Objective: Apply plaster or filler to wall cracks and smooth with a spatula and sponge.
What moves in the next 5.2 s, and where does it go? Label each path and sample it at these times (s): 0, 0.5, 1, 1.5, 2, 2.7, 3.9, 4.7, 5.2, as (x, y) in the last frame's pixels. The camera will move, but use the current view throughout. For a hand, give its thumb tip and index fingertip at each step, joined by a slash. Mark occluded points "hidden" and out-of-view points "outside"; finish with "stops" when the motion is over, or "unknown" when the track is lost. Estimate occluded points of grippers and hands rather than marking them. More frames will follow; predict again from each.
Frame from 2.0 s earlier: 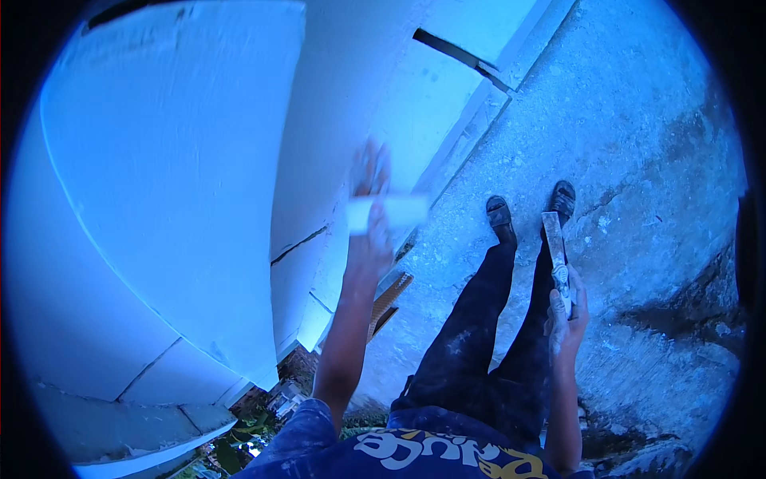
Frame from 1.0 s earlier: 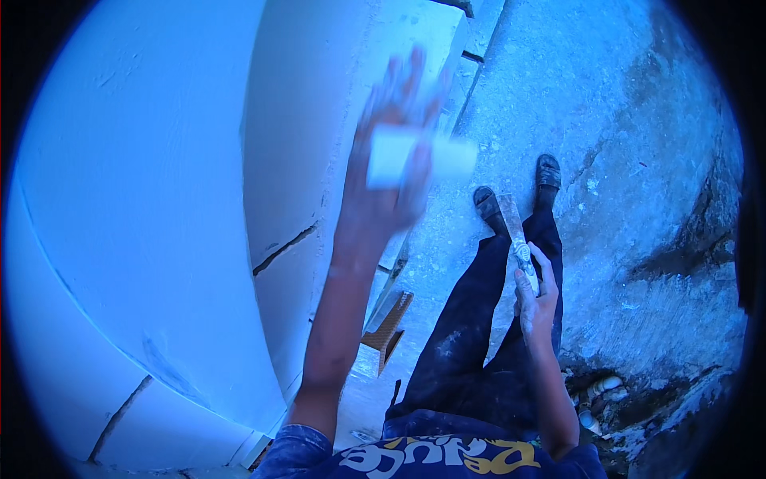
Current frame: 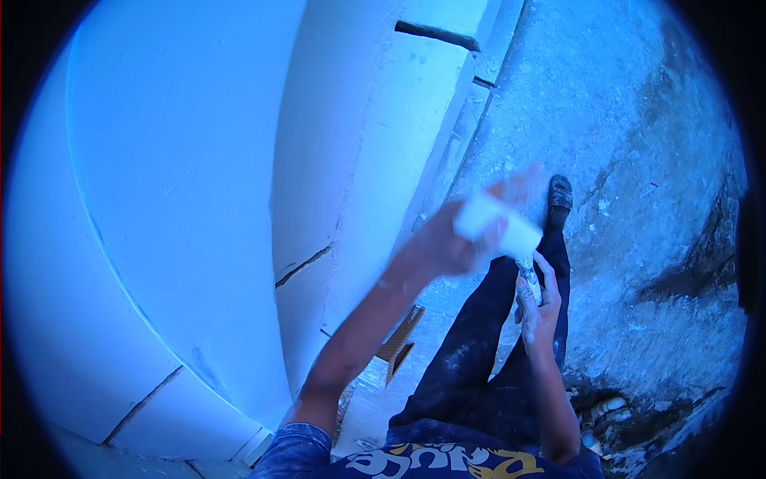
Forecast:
white folded sanding pad: (498, 225) (460, 263) (442, 301) (449, 108) (429, 181) (420, 172) (423, 165) (446, 89) (426, 166)
plaster-stained metal putty knife: (527, 266) (457, 225) (417, 259) (367, 250) (349, 246) (347, 244) (338, 256) (338, 248) (340, 249)
left hand: (504, 220)/(509, 181) (453, 252)/(473, 241) (443, 302)/(447, 262) (392, 263)/(394, 255) (367, 265)/(364, 248) (364, 265)/(360, 249) (360, 279)/(350, 266) (357, 274)/(351, 260) (359, 274)/(356, 259)
right hand: (520, 280)/(535, 254) (482, 292)/(487, 264) (461, 332)/(418, 283) (437, 159)/(437, 89) (408, 206)/(421, 153) (394, 181)/(440, 142) (389, 191)/(435, 142) (402, 130)/(446, 87) (398, 180)/(439, 135)

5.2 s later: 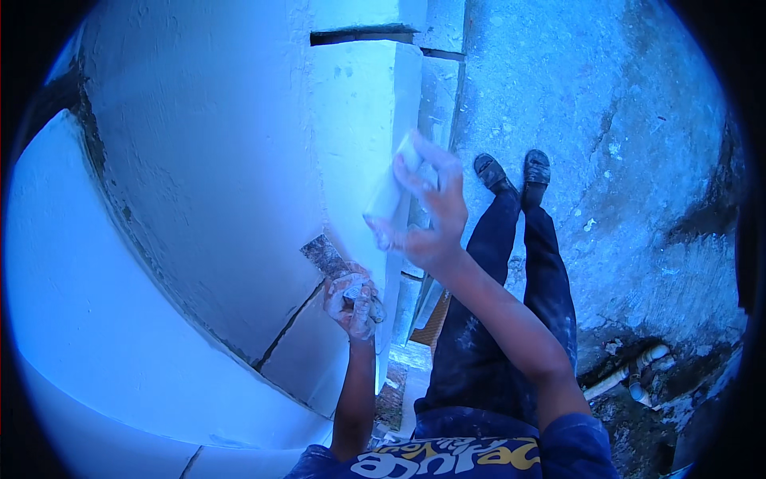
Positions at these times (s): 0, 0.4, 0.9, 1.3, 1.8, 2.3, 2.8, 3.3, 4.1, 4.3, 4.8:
white folded sanding pad: (393, 182) (386, 195) (384, 166) (401, 119) (406, 160) (408, 160) (414, 149) (413, 131) (413, 147) (406, 159) (410, 144)
right hand: (369, 204)/(396, 145) (359, 220)/(380, 156) (348, 208)/(398, 132) (375, 164)/(410, 103) (401, 164)/(412, 108) (408, 174)/(396, 120) (415, 165)/(406, 104) (420, 154)/(407, 91) (402, 162)/(396, 108) (409, 163)/(399, 108) (408, 159)/(394, 98)

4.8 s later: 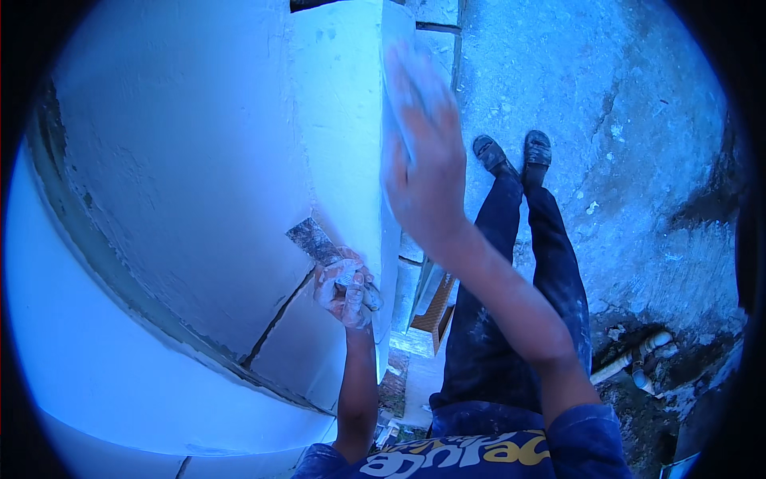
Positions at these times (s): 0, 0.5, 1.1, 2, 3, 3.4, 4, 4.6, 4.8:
white folded sanding pad: (402, 114) (400, 133) (398, 156) (408, 71) (386, 119) (395, 105) (406, 93) (409, 137) (410, 94)
right hand: (401, 131)/(383, 62) (411, 143)/(387, 87) (409, 160)/(385, 103) (398, 89)/(409, 33) (370, 144)/(381, 75) (391, 136)/(408, 74) (404, 89)/(414, 57) (411, 124)/(406, 94) (407, 86)/(398, 75)

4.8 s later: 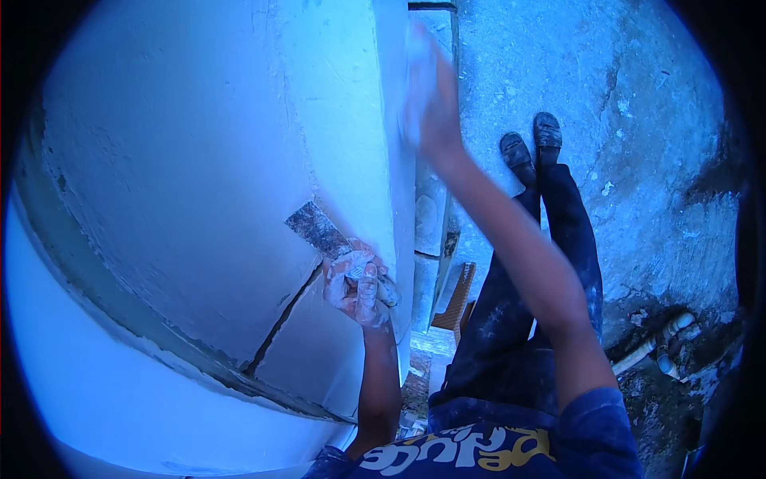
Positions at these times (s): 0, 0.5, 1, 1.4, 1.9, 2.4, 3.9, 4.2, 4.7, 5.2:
white folded sanding pad: (413, 66) (453, 238) (474, 253) (466, 238) (473, 196) (477, 178) (467, 156) (472, 144) (477, 172) hidden
plaster-stained metal putty knife: (339, 247) (358, 240) (434, 197) (424, 186) (425, 135) (426, 112) (420, 103) (419, 88) (428, 110) (430, 144)
left hand: (372, 267)/(358, 252) (395, 258)/(390, 236) (455, 216)/(455, 189) (458, 197)/(456, 175) (456, 138)/(464, 138) (460, 122)/(465, 119) (453, 114)/(455, 113) (450, 104)/(456, 101) (459, 129)/(462, 124) (455, 166)/(455, 159)
right hand: (409, 55)/(398, 48) (428, 249)/(426, 213) (457, 266)/(454, 216) (454, 247)/(447, 203) (461, 198)/(453, 153) (463, 183)/(456, 137) (455, 174)/(447, 131) (458, 160)/(451, 113) (464, 182)/(459, 140) (466, 215)/(460, 170)

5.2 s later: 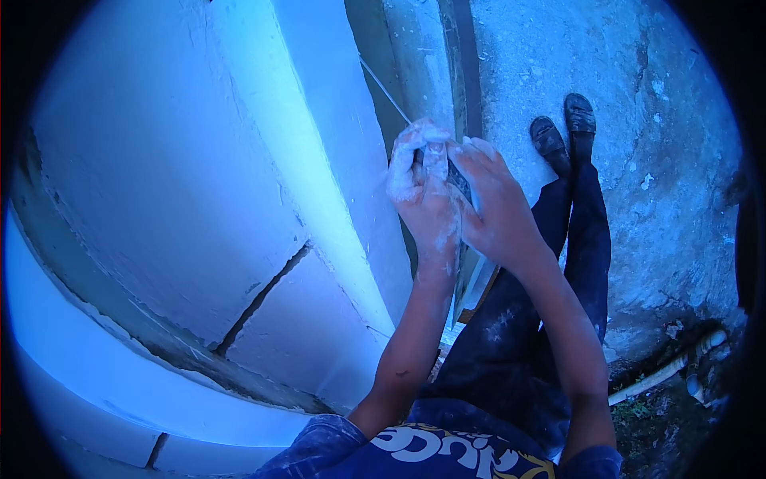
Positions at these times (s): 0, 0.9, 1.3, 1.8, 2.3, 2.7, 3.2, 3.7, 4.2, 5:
white folded sanding pad: hidden hidden hidden hidden hidden hidden (467, 252) (466, 258) (468, 253) (457, 201)
plaster-stained metal putty knife: (412, 125) (418, 155) (421, 160) (429, 205) (419, 197) (424, 201) (422, 201) (422, 208) (424, 205) (402, 142)
left hand: (438, 146)/(439, 139) (446, 178)/(447, 173) (446, 185)/(446, 180) (451, 221)/(452, 218) (442, 220)/(444, 215) (445, 224)/(443, 217) (444, 220)/(443, 216) (440, 225)/(438, 216) (442, 220)/(437, 208) (428, 163)/(424, 151)
right hand: (463, 204)/(453, 152) (462, 223)/(457, 178) (466, 230)/(456, 184) (465, 256)/(457, 216) (452, 259)/(449, 216) (456, 258)/(450, 216) (455, 257)/(450, 214) (449, 259)/(447, 220) (452, 255)/(447, 214) (441, 213)/(435, 168)

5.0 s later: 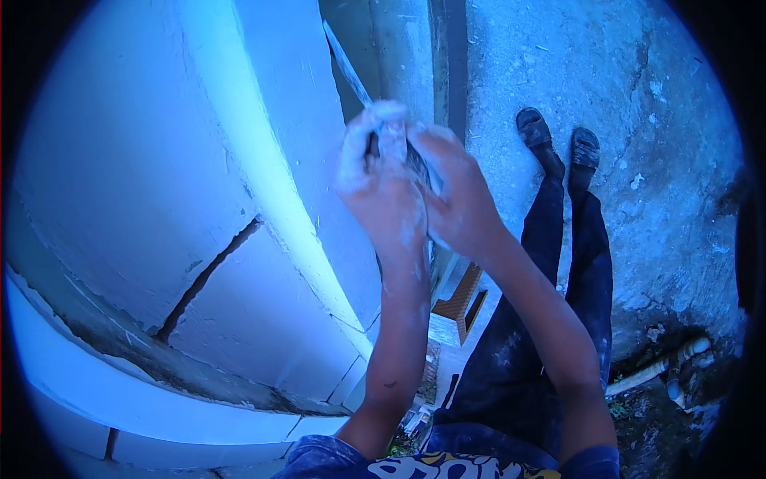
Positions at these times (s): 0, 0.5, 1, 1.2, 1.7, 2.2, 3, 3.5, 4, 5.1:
white folded sanding pad: (432, 177) (445, 222) (435, 213) (448, 195) outside (324, 21) (324, 39) outside (337, 8) (341, 104)
plaster-stained metal putty knife: (371, 108) (385, 159) (374, 139) (375, 146) (177, 14) (188, 10) (193, 38) (189, 55) (190, 46) (188, 18)
left hand: (398, 130)/(395, 117) (407, 162)/(404, 150) (399, 160)/(399, 148) (409, 175)/(409, 160) (203, 24)/(187, 2) (237, 26)/outside (227, 59)/(197, 36) (225, 81)/(210, 50) (214, 74)/(203, 42) (225, 11)/outside
right hand: (412, 189)/(409, 139) (419, 220)/(416, 167) (415, 216)/(408, 160) (412, 218)/(407, 155) outside (324, 7)/outside (295, 17)/outside outside (310, 20)/outside (323, 113)/(354, 57)

